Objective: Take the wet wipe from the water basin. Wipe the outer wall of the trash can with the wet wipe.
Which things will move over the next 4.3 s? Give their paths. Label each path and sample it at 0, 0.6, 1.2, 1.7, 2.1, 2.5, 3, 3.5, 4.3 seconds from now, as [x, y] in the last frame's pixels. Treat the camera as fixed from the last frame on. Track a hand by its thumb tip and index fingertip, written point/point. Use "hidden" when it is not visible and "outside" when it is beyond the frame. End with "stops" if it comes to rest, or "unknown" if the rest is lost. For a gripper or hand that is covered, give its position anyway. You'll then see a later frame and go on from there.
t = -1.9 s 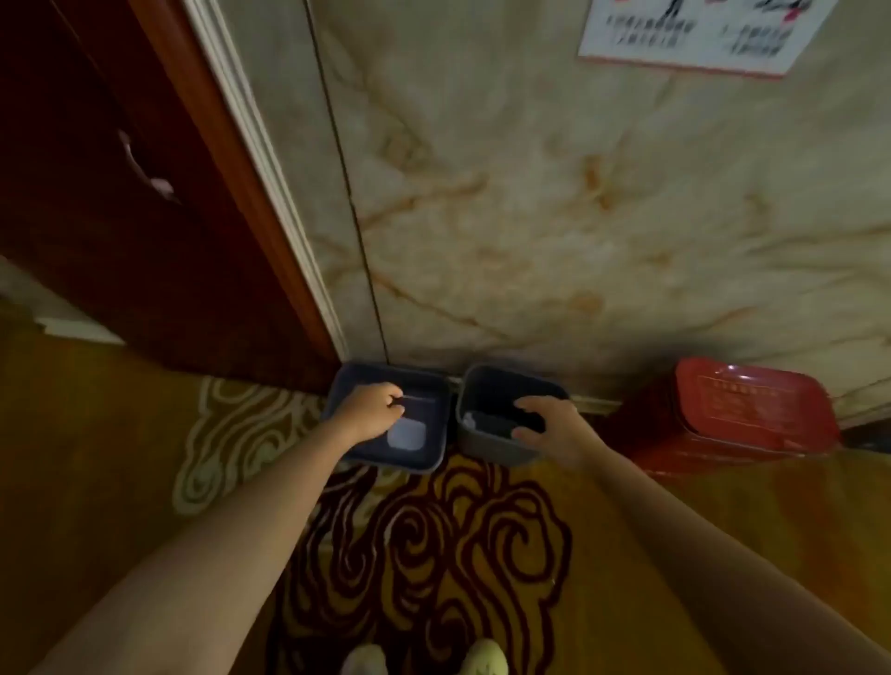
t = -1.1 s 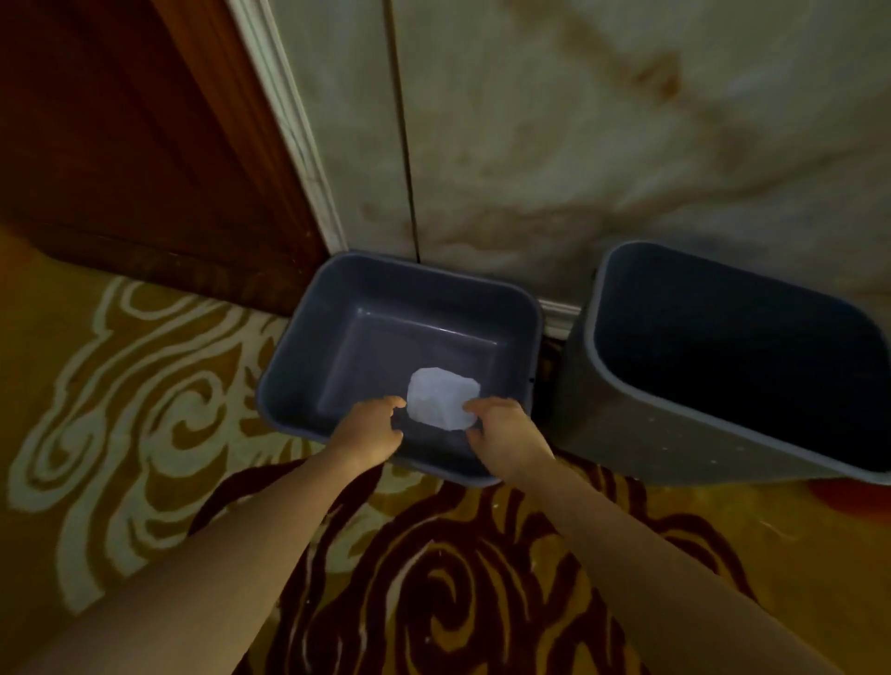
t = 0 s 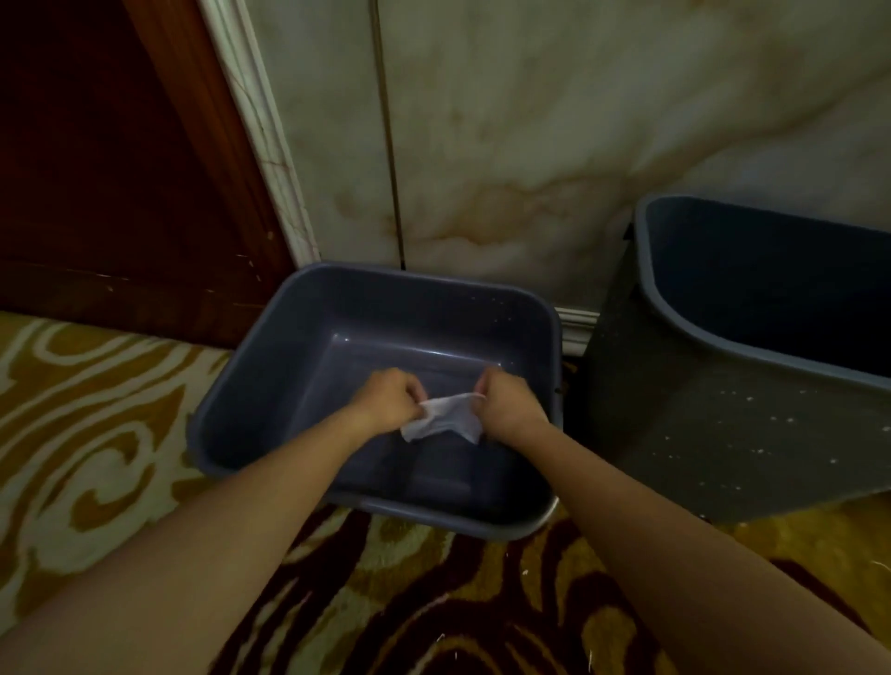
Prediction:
white wet wipe: [445, 418] [530, 508] outside outside outside outside hidden outside outside
gray plastic trash can: [745, 362] [745, 362] [746, 374] [757, 523] [746, 522] [755, 532] [768, 500] [765, 478] [830, 450]
left hand: [420, 408]/[426, 407] [430, 369]/[454, 373] outside/[856, 385] outside [870, 361]/[864, 389] outside [872, 349]/outside outside outside
right hand: [481, 399]/[479, 396] [526, 413]/[517, 428] outside/[852, 547] outside [867, 542]/[855, 453] outside [859, 642]/[866, 514] outside outside

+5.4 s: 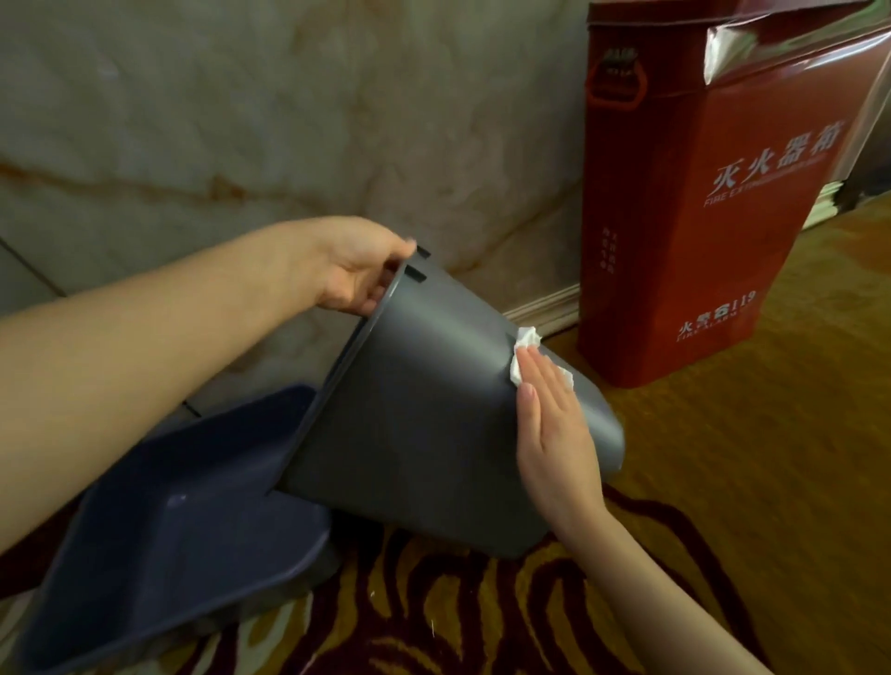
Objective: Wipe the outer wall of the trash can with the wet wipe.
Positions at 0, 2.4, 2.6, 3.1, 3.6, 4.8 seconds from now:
white wet wipe: [533, 358] [557, 463] [586, 424] [436, 307] [461, 311] [453, 338]
gray plastic trash can: [443, 411] [470, 370] [471, 371] [480, 370] [483, 382] [473, 435]
left hand: [420, 251]/[429, 291] [390, 257]/[407, 259] [394, 261]/[407, 265] [373, 304]/[401, 311] [378, 335]/[408, 336] [414, 299]/[422, 316]
right hand: [525, 382]/[520, 343] [561, 450]/[565, 437] [569, 422]/[602, 410] [424, 341]/[413, 297] [446, 346]/[442, 301] [447, 361]/[437, 314]

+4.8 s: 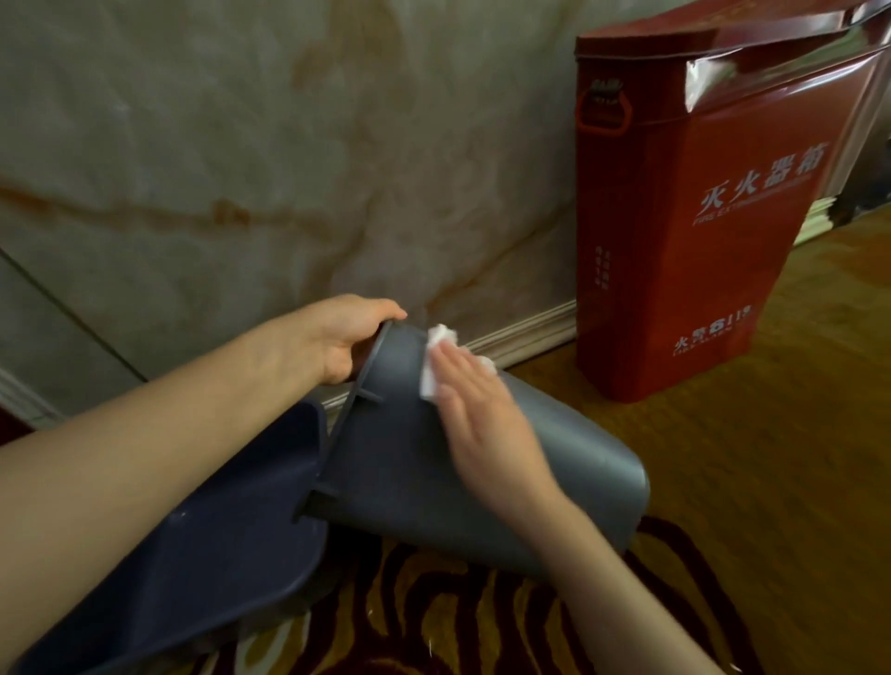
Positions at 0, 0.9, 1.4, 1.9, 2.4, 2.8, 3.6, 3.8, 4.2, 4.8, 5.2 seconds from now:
white wet wipe: [445, 358] [519, 426] [520, 400] [566, 432] [492, 367] [568, 357] [562, 344] [599, 361] [610, 392] [428, 360] [608, 386]
gray plastic trash can: [466, 452] [442, 409] [443, 422] [452, 412] [458, 402] [470, 422] [477, 427] [482, 428] [481, 445] [477, 390] [478, 394]
left hand: [409, 319]/[416, 336] [379, 355]/[401, 373] [366, 395]/[390, 405] [432, 280]/[441, 328] [429, 313]/[448, 323] [408, 362]/[433, 360] [408, 374]/[434, 372] [411, 351]/[443, 386] [438, 291]/[447, 312] [401, 315]/[436, 330] [405, 328]/[434, 328]
right hand: [439, 380]/[430, 334] [495, 441]/[509, 408] [512, 413]/[509, 390] [562, 442]/[562, 417] [475, 398]/[480, 353] [553, 380]/[564, 344] [567, 352]/[556, 334] [603, 371]/[594, 347] [612, 416]/[613, 377] [418, 392]/[413, 342] [594, 392]/[603, 366]

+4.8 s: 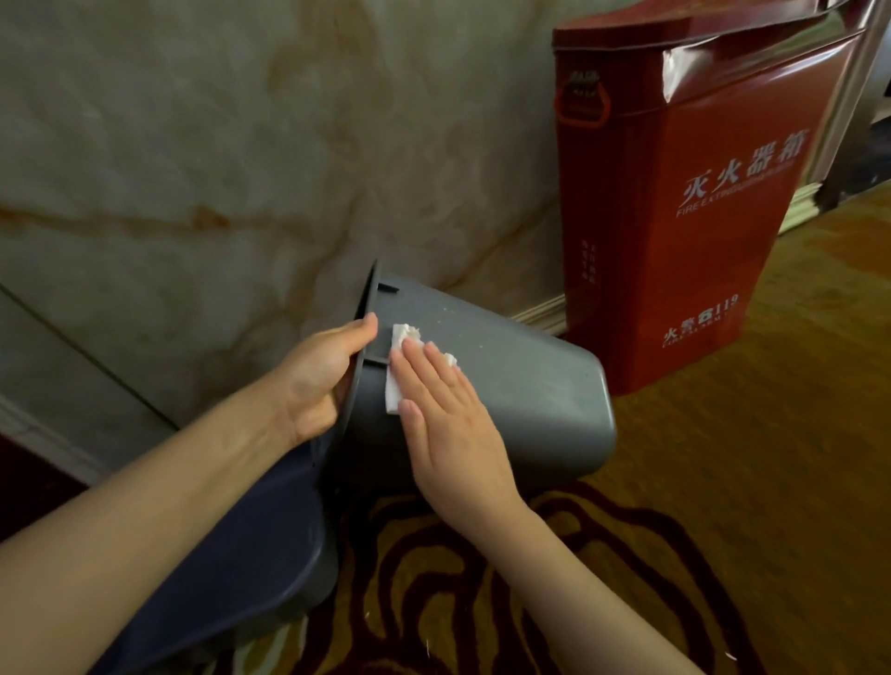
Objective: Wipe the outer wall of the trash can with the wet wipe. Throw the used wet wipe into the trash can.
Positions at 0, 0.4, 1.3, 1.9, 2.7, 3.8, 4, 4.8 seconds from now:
white wet wipe: [411, 362] [595, 380] [561, 380] [432, 356] [569, 443] [462, 523] [443, 503] [383, 430]
gray plastic trash can: [462, 390] [464, 394] [464, 439] [461, 404] [429, 419] [436, 393] [423, 403] [419, 385]
left hand: [383, 317]/[419, 331] [388, 330]/[417, 328] [383, 307]/[411, 340] [415, 317]/[445, 335] [369, 332]/[391, 355] [344, 422]/[330, 429] [339, 448]/[318, 460] [297, 378]/[289, 354]
right hand: [402, 395]/[395, 343] [581, 387]/[591, 360] [560, 397]/[556, 360] [412, 395]/[413, 340] [554, 454]/[573, 427] [447, 507]/[446, 498] [428, 485]/[413, 480] [393, 378]/[394, 344]

